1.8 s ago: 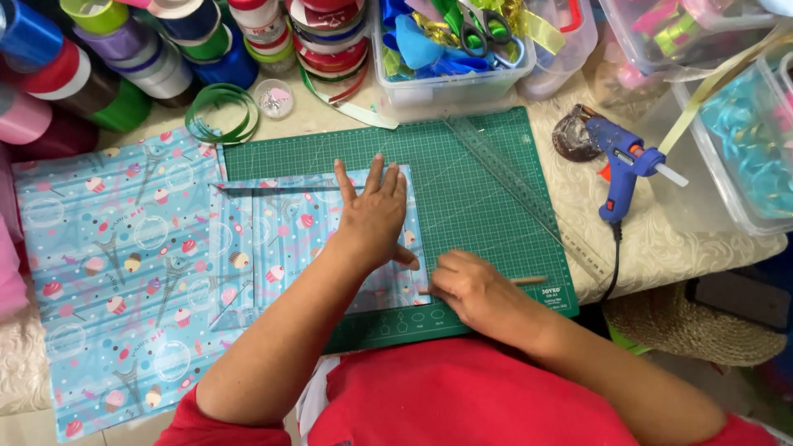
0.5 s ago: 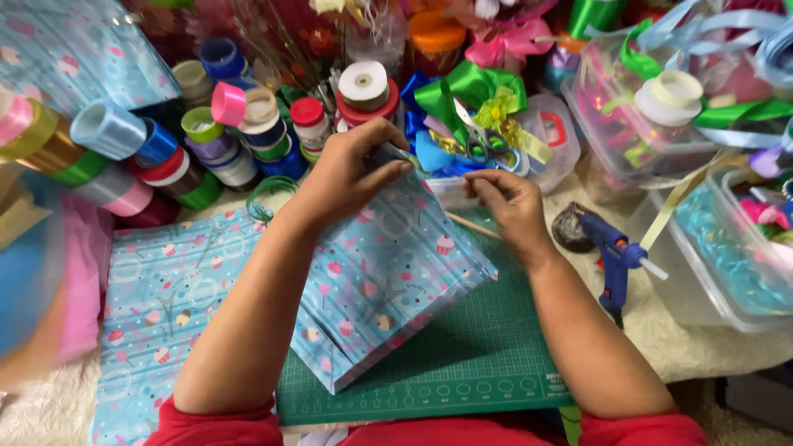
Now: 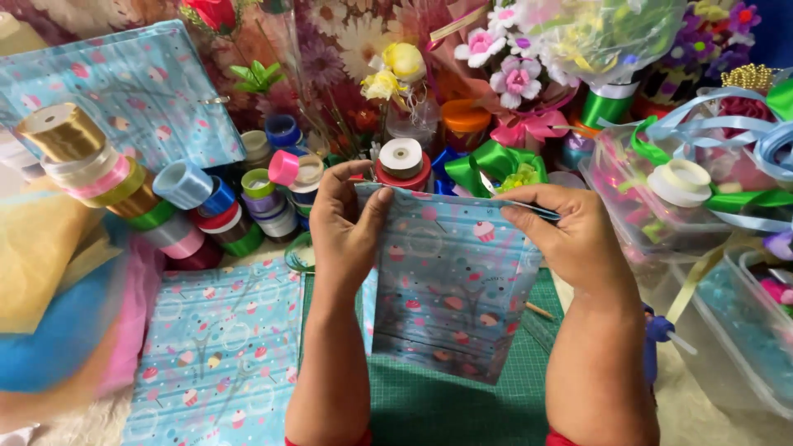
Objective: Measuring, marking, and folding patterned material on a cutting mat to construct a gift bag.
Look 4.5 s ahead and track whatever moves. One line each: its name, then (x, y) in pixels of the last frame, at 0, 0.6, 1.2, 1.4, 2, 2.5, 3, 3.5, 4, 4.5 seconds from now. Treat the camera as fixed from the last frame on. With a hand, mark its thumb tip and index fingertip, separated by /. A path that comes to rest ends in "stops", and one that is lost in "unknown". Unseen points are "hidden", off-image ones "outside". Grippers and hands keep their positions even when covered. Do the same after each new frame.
blue cupcake-patterned paper gift bag: (446, 280) (441, 259) (431, 261) (439, 266) (428, 198) (415, 188) (403, 174) (398, 174) (380, 174) (425, 224)
left hand: (382, 191)/(365, 166) (367, 193)/(340, 159) (342, 179)/(348, 173) (367, 191)/(363, 170) (337, 172)/(357, 178) (337, 177)/(355, 168) (324, 181)/(342, 167) (316, 185)/(337, 180) (302, 187)/(321, 181) (368, 213)/(391, 213)
right hand: (502, 201)/(495, 193) (506, 184)/(521, 162) (532, 189)/(541, 166) (542, 179)/(551, 155) (520, 185)/(527, 148) (493, 184)/(509, 151) (386, 291)/(383, 266) (392, 286)/(388, 276) (383, 300)/(377, 286) (487, 179)/(503, 147)

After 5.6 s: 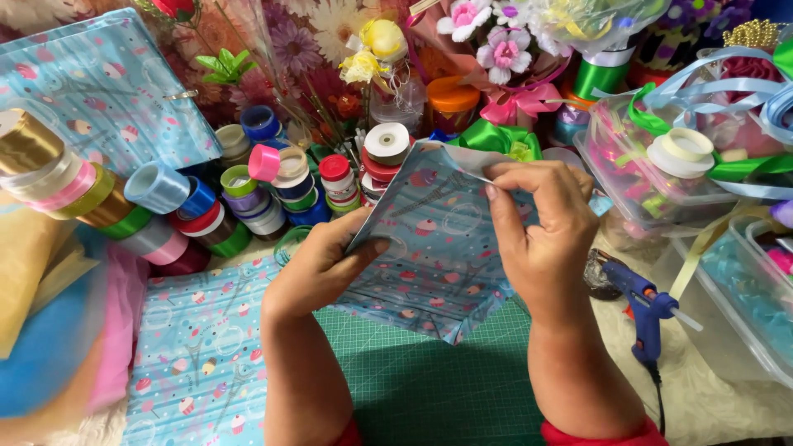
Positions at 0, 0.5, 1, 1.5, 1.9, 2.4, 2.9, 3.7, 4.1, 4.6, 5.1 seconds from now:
blue cupcake-patterned paper gift bag: (434, 242) (439, 270) (430, 337) (464, 362) (489, 367) (495, 374) (475, 386) (483, 379) (472, 380) (475, 387) (477, 405)
left hand: (392, 237)/(404, 226) (383, 270)/(387, 187) (395, 409)/(434, 299) (413, 397)/(384, 356) (441, 406)/(415, 364) (457, 421)/(458, 384) (430, 407)/(422, 370) (450, 438)/(453, 381) outside/(456, 387) outside/(443, 408) outside
right hand: (489, 179)/(496, 188) (503, 237)/(513, 239) (511, 310)/(514, 290) (552, 332)/(538, 289) (546, 345)/(544, 310) (516, 370)/(520, 305) (504, 360)/(452, 292) (482, 429)/(497, 367) (482, 429)/(483, 386) (484, 437)/(489, 414) outside/(486, 441)

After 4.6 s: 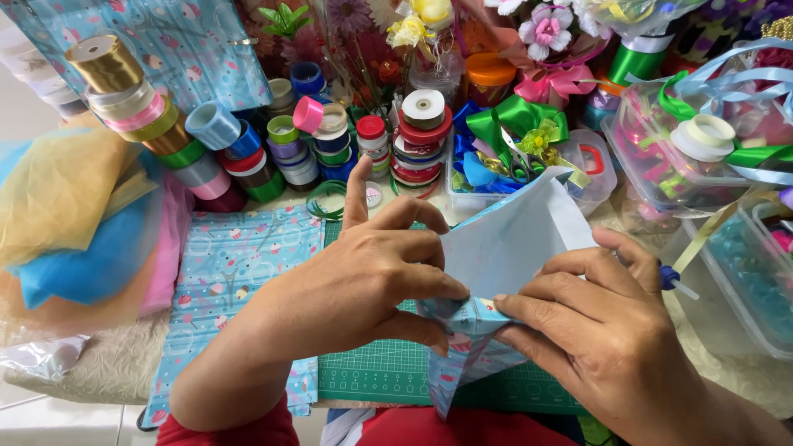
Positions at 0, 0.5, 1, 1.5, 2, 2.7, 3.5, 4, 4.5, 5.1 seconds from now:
blue cupcake-patterned paper gift bag: (493, 282) (494, 293) (472, 278) (434, 267) (422, 270) (410, 277) (445, 277) (443, 289) (450, 295) (460, 297)
left hand: (450, 342)/(465, 297) (455, 339)/(441, 342) (446, 312)/(419, 306) (386, 264)/(393, 271) (374, 262)/(363, 270) (389, 291)/(378, 289) (421, 284)/(413, 287) (398, 265)/(405, 263) (416, 293)/(420, 273) (451, 310)/(449, 275)
right hand: (496, 324)/(502, 305) (497, 337)/(497, 327) (488, 333)/(498, 267) (507, 284)/(502, 276) (479, 261)/(476, 250) (440, 295)/(444, 282) (500, 236)/(500, 231) (525, 252)/(483, 205) (498, 297)/(495, 241) (510, 297)/(492, 257)

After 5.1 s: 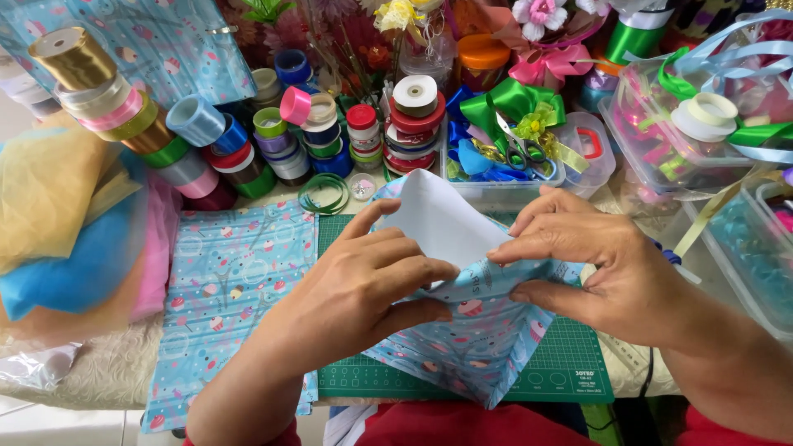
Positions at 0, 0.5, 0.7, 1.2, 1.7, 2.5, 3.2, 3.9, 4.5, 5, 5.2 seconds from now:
blue cupcake-patterned paper gift bag: (461, 297) (463, 298) (463, 297) (468, 303) (465, 302) (485, 276) (485, 286) (485, 284) (484, 273) (526, 284) (530, 289)
left hand: (452, 312)/(449, 276) (449, 302)/(450, 275) (452, 308)/(455, 283) (460, 320)/(464, 300) (492, 312)/(493, 288) (505, 332)/(486, 304) (461, 318)/(451, 312) (492, 329)/(486, 312) (523, 317)/(486, 320) (496, 293)/(491, 309) (510, 368)/(526, 325)
right hand: (512, 294)/(493, 254) (506, 300)/(499, 256) (515, 305)/(506, 276) (521, 313)/(522, 313) (497, 299)/(499, 301) (565, 322)/(534, 300) (570, 288)/(549, 290) (526, 326)/(526, 309) (522, 318)/(532, 330) (614, 330)/(578, 301) (592, 336)/(560, 303)

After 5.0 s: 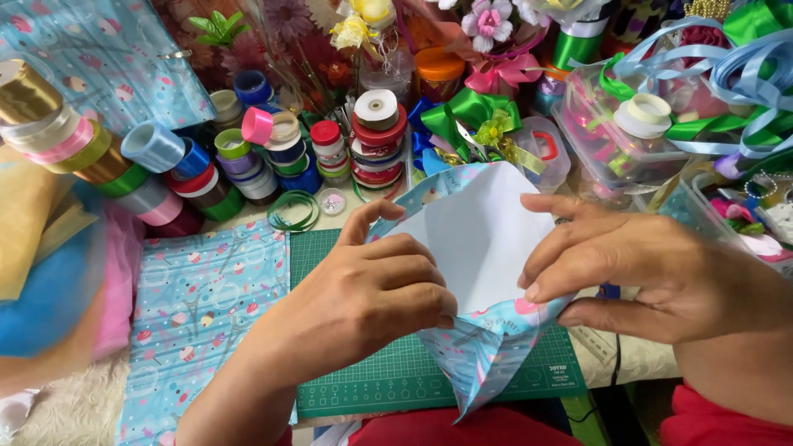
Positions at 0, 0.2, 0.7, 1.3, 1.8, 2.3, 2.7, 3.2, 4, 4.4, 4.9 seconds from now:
blue cupcake-patterned paper gift bag: (477, 287) (482, 292) (480, 296) (478, 293) (466, 280) (469, 292) (467, 305) (455, 305) (461, 304) (461, 294) (459, 290)
left hand: (448, 299)/(446, 315) (467, 371)/(481, 327) (467, 343)/(468, 326) (471, 335)/(472, 331) (504, 375)/(478, 347) (455, 357)/(459, 358) (427, 352)/(410, 335) (420, 338)/(407, 323) (455, 335)/(438, 328) (439, 322)/(433, 324) (445, 313)/(434, 296)
right hand: (562, 324)/(526, 300) (543, 332)/(509, 304) (542, 324)/(521, 309) (505, 354)/(508, 316) (502, 351)/(503, 357) (545, 300)/(510, 275) (549, 292)/(515, 263) (520, 288)/(515, 278) (494, 325)/(501, 324) (497, 340)/(492, 288) (533, 301)/(520, 259)

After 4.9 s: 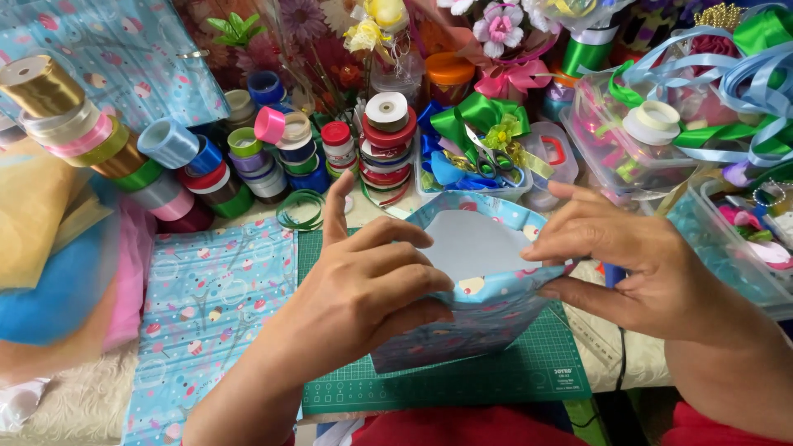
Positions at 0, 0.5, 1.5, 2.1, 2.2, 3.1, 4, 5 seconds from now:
blue cupcake-patterned paper gift bag: (468, 285) (469, 280) (481, 288) (488, 307) (489, 308) (486, 317) (473, 326) (456, 282)
left hand: (456, 306)/(445, 290) (448, 287)/(454, 289) (467, 283)/(456, 299) (497, 338)/(493, 309) (500, 343)/(495, 307) (406, 336)/(393, 329) (381, 363)/(378, 338) (378, 321)/(348, 297)
right hand: (541, 298)/(529, 255) (532, 300)/(525, 264) (535, 308)/(531, 248) (540, 331)/(531, 295) (547, 335)/(528, 301) (586, 350)/(589, 336) (581, 349)/(580, 322) (492, 326)/(518, 284)

